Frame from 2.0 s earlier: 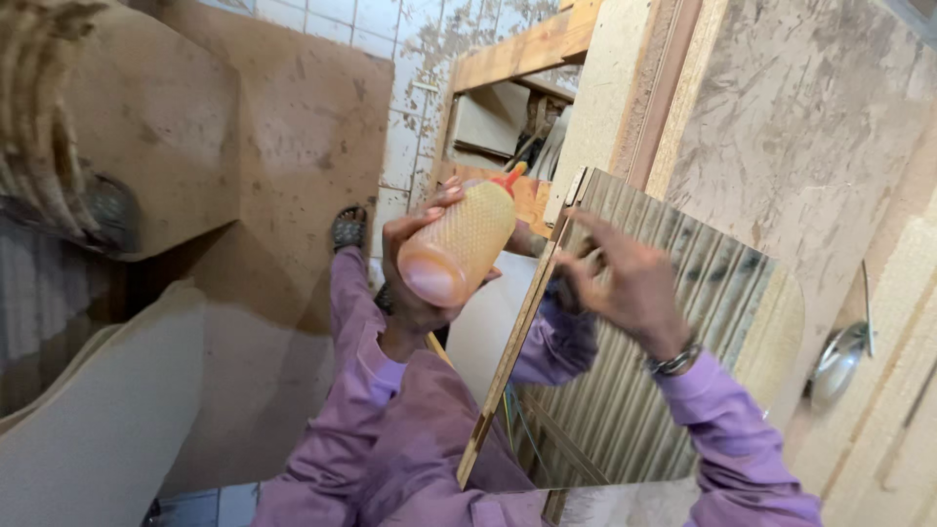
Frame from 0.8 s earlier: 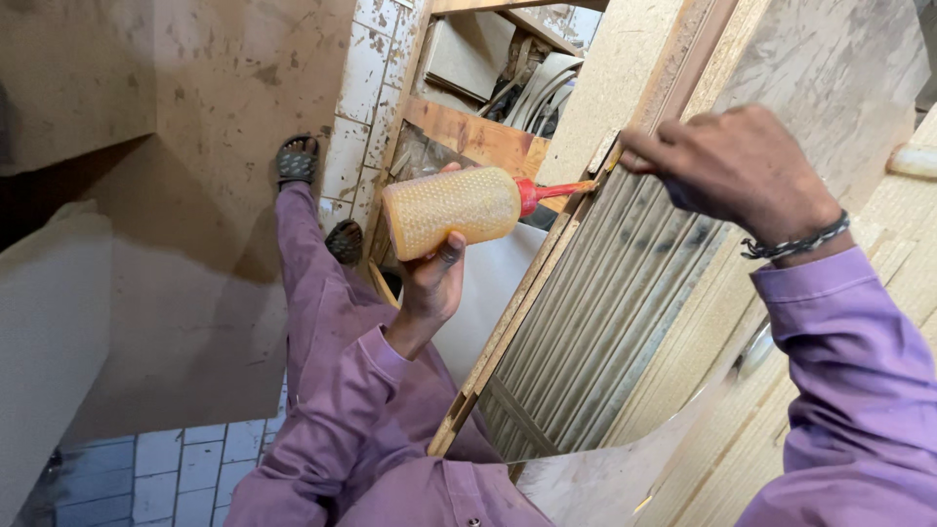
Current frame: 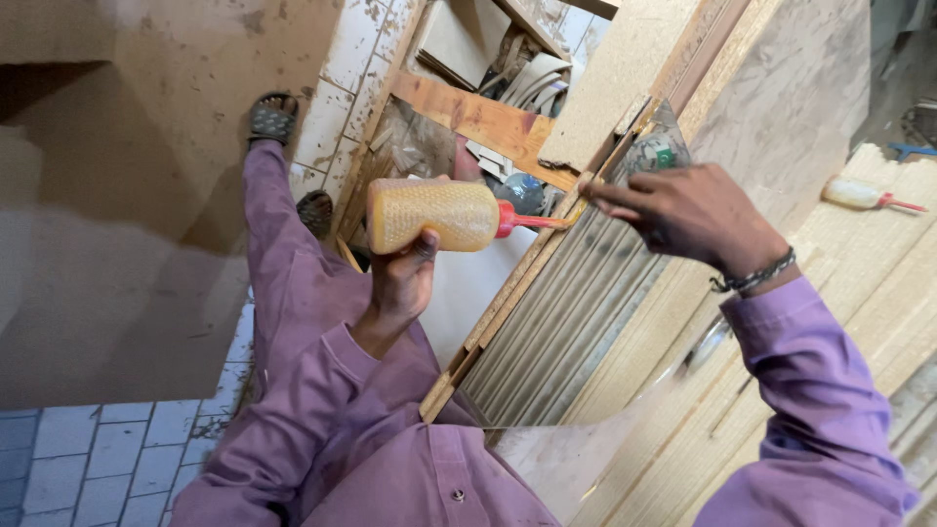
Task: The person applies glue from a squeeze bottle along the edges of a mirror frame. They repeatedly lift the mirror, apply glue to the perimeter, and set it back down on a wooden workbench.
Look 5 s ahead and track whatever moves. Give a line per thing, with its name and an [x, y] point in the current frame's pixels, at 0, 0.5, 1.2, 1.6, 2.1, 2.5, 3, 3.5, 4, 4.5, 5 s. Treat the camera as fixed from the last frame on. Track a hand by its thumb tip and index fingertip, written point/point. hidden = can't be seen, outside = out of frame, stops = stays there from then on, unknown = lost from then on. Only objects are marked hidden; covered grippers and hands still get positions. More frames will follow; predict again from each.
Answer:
yellow glue squeeze bottle with red nozzle: [436, 215] [429, 259] [398, 318] [361, 319] [361, 313] [324, 321] [287, 322] [282, 286] [267, 276] [265, 272] [231, 254]
left hand: [432, 235]/[429, 185] [426, 278]/[438, 232] [391, 340]/[376, 299] [348, 335]/[345, 311] [343, 324]/[350, 298] [309, 329]/[331, 298] [269, 343]/[300, 290] [258, 302]/[295, 262] [220, 282]/[277, 248] [221, 275]/[272, 249] [180, 256]/[244, 231]
right hand: [623, 222]/[584, 188] [592, 268]/[565, 236] [561, 340]/[527, 307] [494, 386]/[480, 339] [484, 378]/[478, 324] [469, 411]/[446, 378] [511, 345]/[465, 325] [504, 367]/[456, 359] [585, 236]/[526, 209] [504, 266]/[468, 243] [390, 395]/[403, 336]

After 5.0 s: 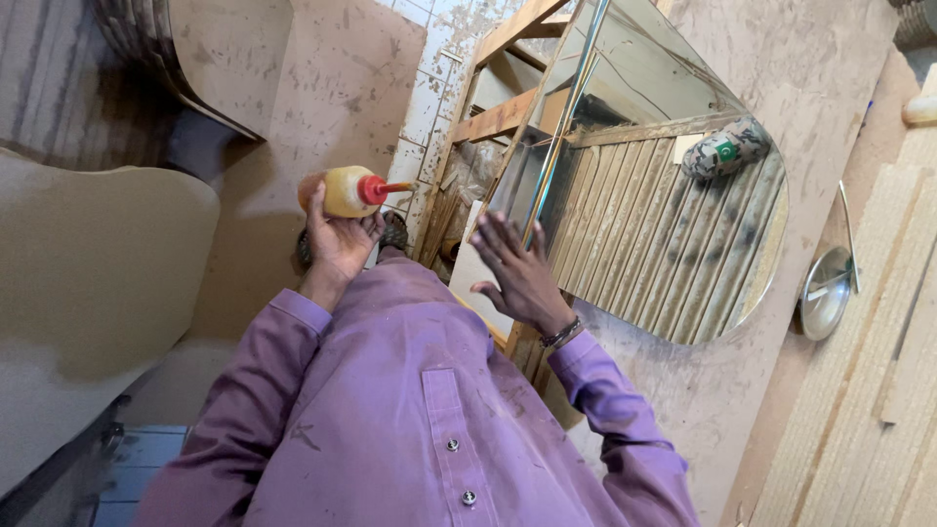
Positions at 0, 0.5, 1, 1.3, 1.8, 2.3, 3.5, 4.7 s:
yellow glue squeeze bottle with red nozzle: [346, 192] [384, 136] [426, 7] outside outside [483, 16] [471, 41] [446, 113]
left hand: [316, 184]/[353, 180] [367, 144]/[404, 129] [438, 44]/[406, 3] outside outside [487, 19]/[472, 17] [475, 47]/[453, 36] [441, 114]/[433, 106]
right hand: [468, 289]/[471, 232] [570, 113]/[581, 53] [589, 64]/[553, 38] outside [594, 1]/outside outside [618, 31]/outside [594, 96]/[543, 70]

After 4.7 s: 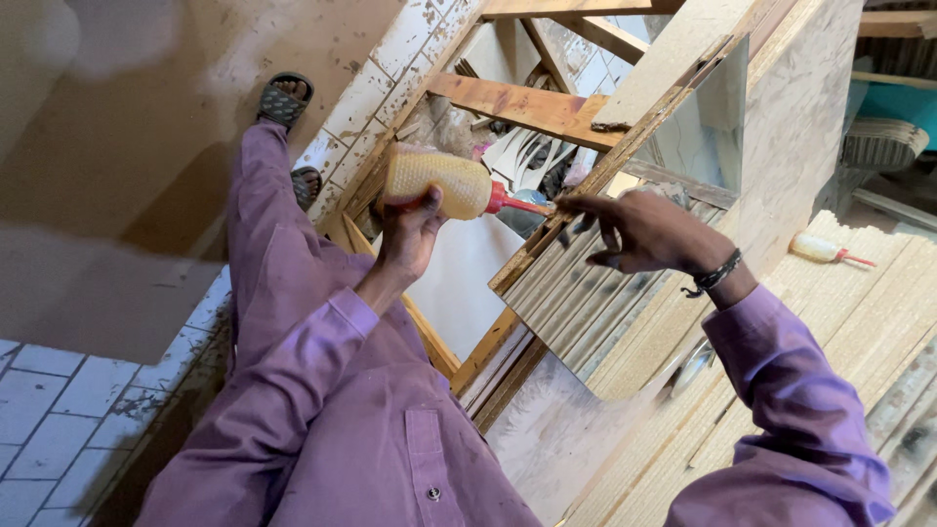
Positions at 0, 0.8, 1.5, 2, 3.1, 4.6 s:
yellow glue squeeze bottle with red nozzle: [441, 184] [456, 185] [408, 197] [434, 233] [396, 221] [394, 200]
left hand: [437, 189]/[430, 164] [468, 205]/[455, 158] [414, 229]/[396, 172] [456, 290]/[412, 195] [391, 246]/[397, 191] [390, 209]/[389, 180]
right hand: [591, 263]/[559, 205] [577, 249]/[572, 176] [632, 196]/[620, 140] [706, 118]/[693, 75] [549, 283]/[534, 212] [545, 267]/[537, 225]

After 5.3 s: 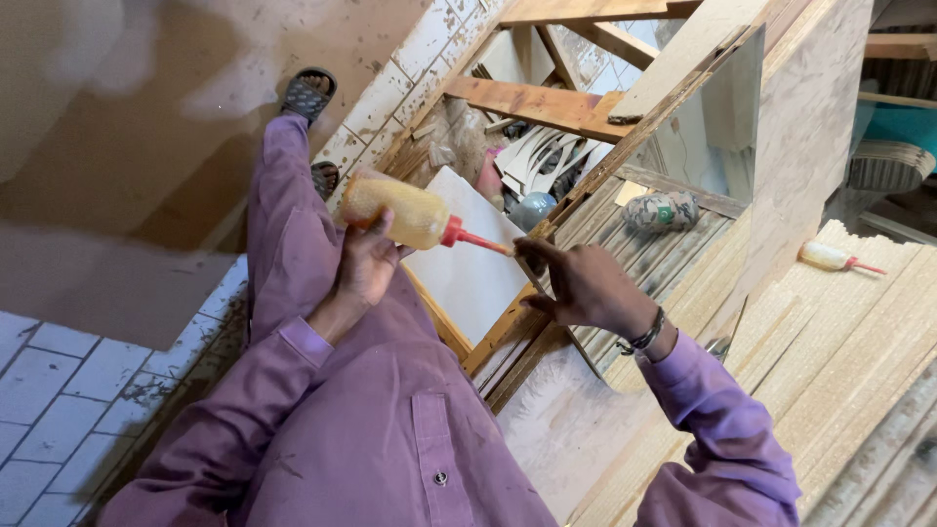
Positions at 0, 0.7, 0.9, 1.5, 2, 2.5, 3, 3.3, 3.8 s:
yellow glue squeeze bottle with red nozzle: [398, 211] [408, 193] [406, 188] [417, 91] [532, 196] [508, 408] [544, 418] stops
arched mirror with wooden backing: [662, 234] [662, 234] [662, 234] [662, 234] [662, 234] [645, 176] [686, 164] [691, 133] [710, 158]
left hand: [386, 213]/[394, 194] [394, 184]/[413, 182] [393, 170]/[409, 179] [406, 59]/[413, 94] [508, 161]/[481, 201] [489, 184]/[484, 186] [532, 108]/[523, 120] outside outside
right hand: [526, 300]/[515, 245] [552, 255]/[537, 214] [532, 281]/[511, 240] [644, 166]/[620, 123] [473, 184]/[559, 237] [495, 389]/[494, 446] [487, 286]/[494, 288] [509, 274]/[495, 295] [566, 245]/[544, 268]

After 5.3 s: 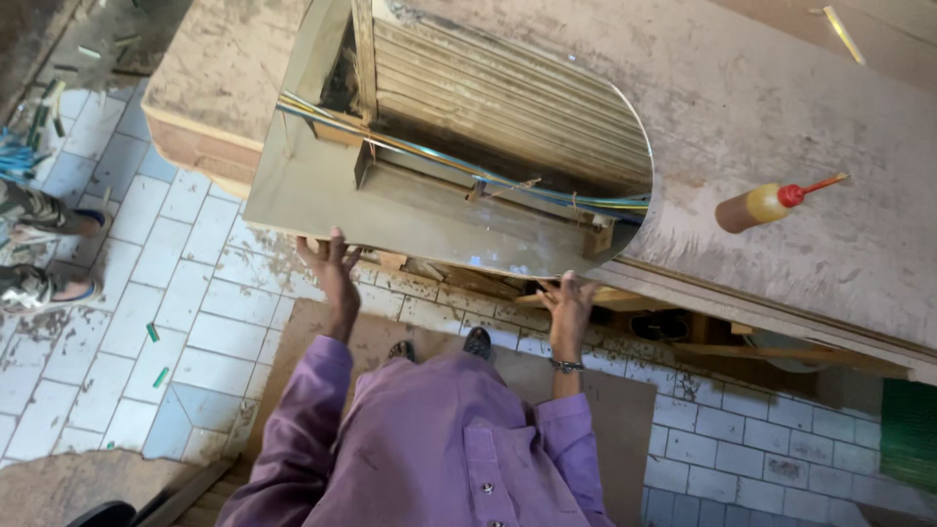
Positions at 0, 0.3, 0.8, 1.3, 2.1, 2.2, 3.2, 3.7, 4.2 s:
yellow glue squeeze bottle with red nozzle: [757, 208] [757, 208] [776, 203] [529, 140] [147, 249] [166, 244] [253, 249] [309, 258] [333, 287]
arched mirror with wooden backing: [439, 146] [418, 135] [443, 108] [393, 101] [343, 111] stops
left hand: [335, 233]/[302, 229] [414, 241]/[379, 231] [485, 228]/[470, 223] [433, 220]/[375, 221] [221, 223]/[187, 252] [222, 235]/[208, 247] [288, 254]/[285, 245] [335, 260]/[333, 246] [357, 283]/[349, 269]
right hand: [570, 278]/[595, 272] [717, 248]/[795, 270] [750, 200]/[836, 198] [545, 159]/[569, 92] [242, 116]/[186, 84] [243, 122]/[184, 96] [261, 80]/[244, 128] [305, 92]/[292, 144] [377, 136]/[342, 159]

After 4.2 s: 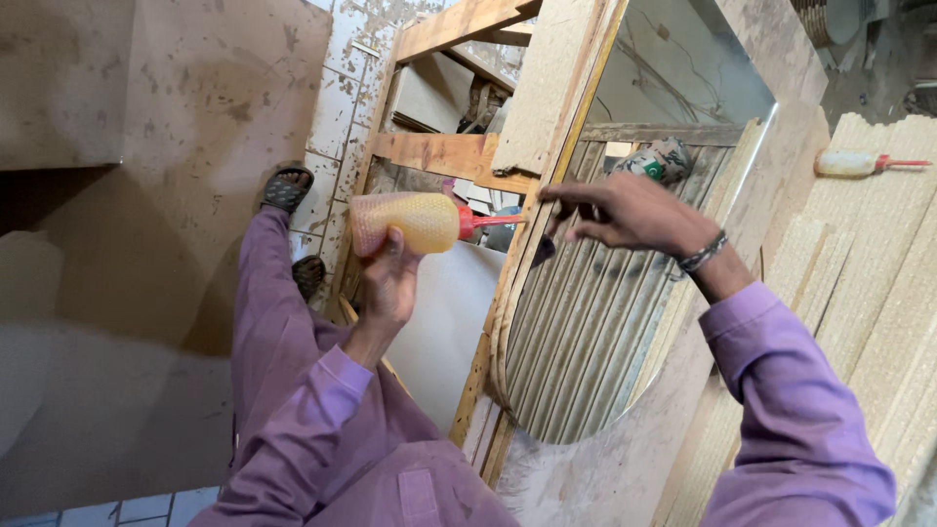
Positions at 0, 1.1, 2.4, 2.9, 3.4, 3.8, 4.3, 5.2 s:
yellow glue squeeze bottle with red nozzle: [407, 222] [431, 218] [402, 320] [420, 336] [396, 329] [399, 309] [388, 285] [390, 232]
left hand: [396, 230]/[397, 203] [425, 238]/[407, 195] [384, 329]/[409, 303] [402, 337]/[422, 324] [379, 324]/[406, 314] [381, 302]/[406, 295] [370, 272]/[391, 275] [362, 218]/[386, 218]
right hand: [570, 235]/[538, 196] [599, 191]/[552, 162] [561, 325]/[507, 298] [570, 350]/[508, 345] [557, 361]/[520, 341] [590, 278]/[536, 258] [558, 331]/[506, 315] [566, 155]/[626, 71]

